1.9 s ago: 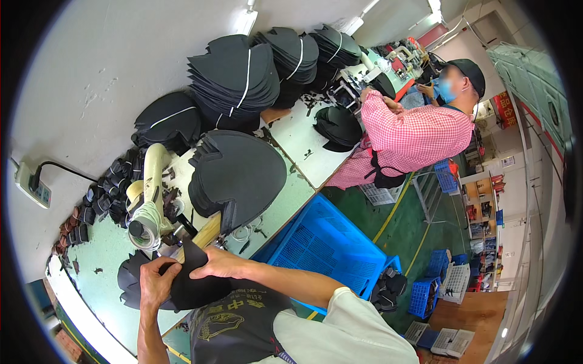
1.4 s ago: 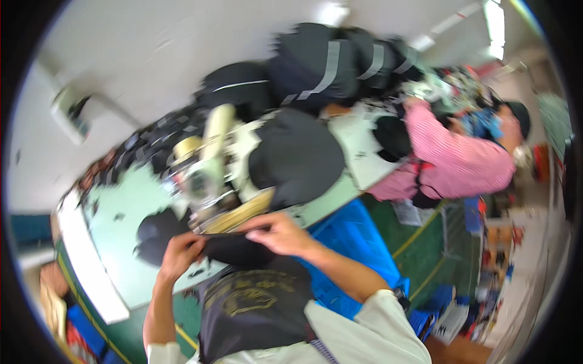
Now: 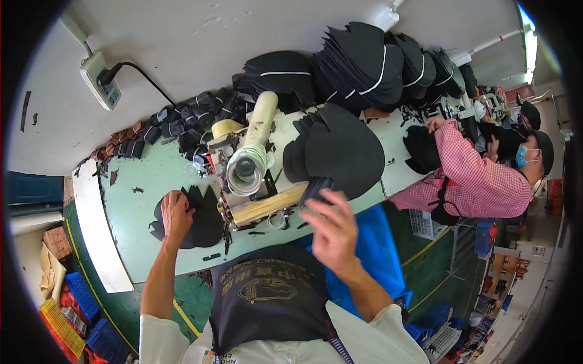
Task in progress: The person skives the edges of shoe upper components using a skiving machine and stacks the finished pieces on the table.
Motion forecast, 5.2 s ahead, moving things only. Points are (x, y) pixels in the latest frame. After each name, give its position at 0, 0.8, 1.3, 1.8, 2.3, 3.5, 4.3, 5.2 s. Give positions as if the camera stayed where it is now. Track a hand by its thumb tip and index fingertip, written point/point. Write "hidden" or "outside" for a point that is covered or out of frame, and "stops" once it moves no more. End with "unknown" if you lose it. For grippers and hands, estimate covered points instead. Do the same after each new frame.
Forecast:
black shoe upper piece: (196, 218) (220, 236) (260, 230) (271, 229) (270, 215) (345, 149) stops
black shoe upper piece: hidden (175, 216) (175, 216) (175, 216) (175, 216) (185, 219) (226, 241) (262, 227)
left hand: (189, 214)/(184, 201) (228, 210)/(222, 205) (246, 208)/(242, 203) (236, 221)/(237, 219) (242, 192)/(239, 193) (176, 217)/(161, 198) (222, 223)/(223, 218) (241, 219)/(237, 209)
right hand: (316, 225)/(303, 215) (241, 234)/(240, 226) (258, 228)/(262, 194) (290, 224)/(281, 217) (295, 212)/(282, 207) (333, 218)/(321, 203) (240, 241)/(234, 229) (271, 222)/(265, 211)

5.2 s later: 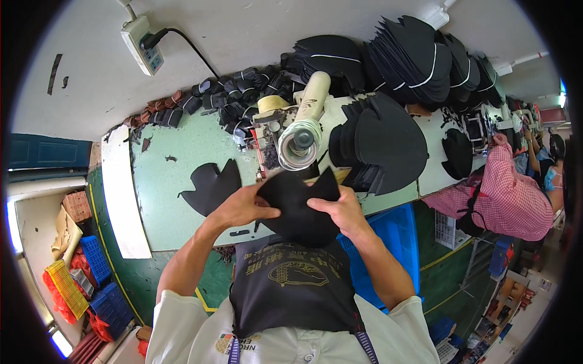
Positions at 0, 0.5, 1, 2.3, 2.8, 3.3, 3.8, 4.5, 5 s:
black shoe upper piece: (299, 209) (306, 200) (356, 209) (394, 142) (394, 142) (394, 142) (394, 142) hidden hidden
black shoe upper piece: (212, 188) (212, 188) (212, 188) (270, 211) (300, 208) (305, 200) (365, 204) (394, 144) (394, 144)
black shoe upper piece: hidden hidden hidden (209, 189) (209, 189) (209, 189) (209, 189) (241, 207) (253, 212)
left hand: (277, 199)/(274, 187) (281, 183)/(278, 184) (254, 176)/(253, 175) (274, 181)/(270, 178) (276, 206)/(275, 200) (279, 180)/(277, 181) (246, 177)/(245, 176) (226, 207)/(228, 197) (265, 181)/(262, 177)
right hand: (308, 205)/(303, 194) (335, 206)/(322, 197) (380, 207)/(367, 193) (284, 201)/(284, 186) (310, 204)/(306, 196) (330, 205)/(321, 199) (397, 203)/(394, 192) (277, 238)/(268, 225) (274, 209)/(268, 197)

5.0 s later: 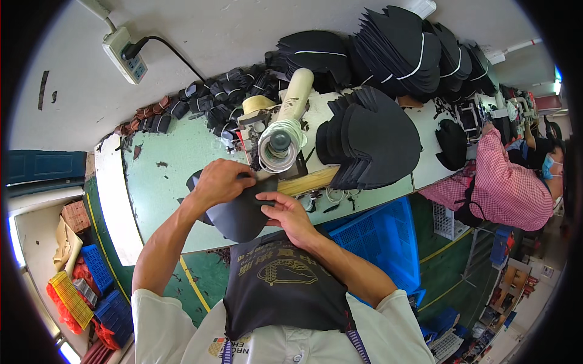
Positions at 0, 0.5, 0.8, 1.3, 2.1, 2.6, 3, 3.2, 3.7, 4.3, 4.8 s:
black shoe upper piece: (240, 214) (287, 221) (295, 211) (301, 194) (382, 135) (382, 135) (382, 135) (382, 135) (382, 135) (382, 135) hidden
black shoe upper piece: (194, 187) (194, 187) (194, 187) (194, 187) (232, 217) (241, 211) (291, 218) (288, 209) (287, 199) (398, 185) (386, 140)
left hand: (254, 182)/(251, 178) (273, 201)/(271, 191) (261, 201)/(262, 199) (274, 174)/(271, 175) (220, 209)/(217, 202) (251, 183)/(250, 179) (285, 192)/(284, 181) (269, 205)/(267, 195) (266, 182)/(265, 182) (292, 200)/(293, 201) (344, 121)/(312, 125)
right hand: (264, 210)/(258, 198) (291, 206)/(287, 190) (317, 205)/(308, 196) (330, 194)/(316, 184) (273, 234)/(261, 220) (267, 205)/(261, 191) (297, 201)/(300, 178) (299, 205)/(296, 191) (322, 206)/(309, 198) (415, 200)/(412, 186) (414, 127)/(407, 123)

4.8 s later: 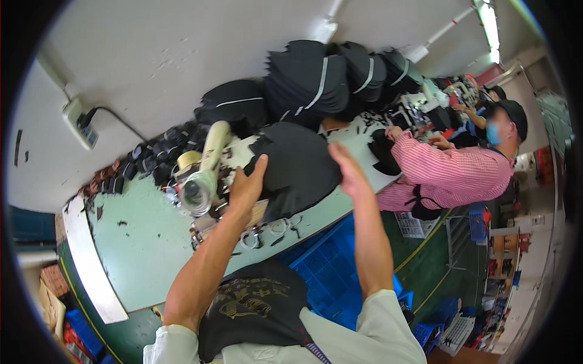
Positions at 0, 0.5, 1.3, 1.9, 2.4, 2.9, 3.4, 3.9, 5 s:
stack of black shoe upper pieces: (295, 170) (299, 196) (186, 309) (184, 314) (185, 308) (187, 306) (186, 304) (196, 303) (199, 317)
white elastic band: (278, 226) (278, 226) (278, 226) (278, 226) (278, 226) (276, 224) (272, 226) hidden (220, 308)
left hand: (262, 158)/(240, 168) (293, 178)/(269, 176) (151, 309)/(164, 289) (152, 317)/(166, 289) (151, 307)/(170, 281) (152, 304)/(172, 279) (149, 303)/(170, 277) (161, 294)/(188, 272) (178, 308)/(199, 286)
right hand: (330, 146)/(327, 144) (328, 202)/(320, 192) (238, 278)/(236, 269) (255, 241)/(260, 235) (278, 232)/(280, 230) (276, 229)/(279, 225) (270, 235)/(271, 234) (213, 280)/(215, 275) (253, 333)/(250, 330)

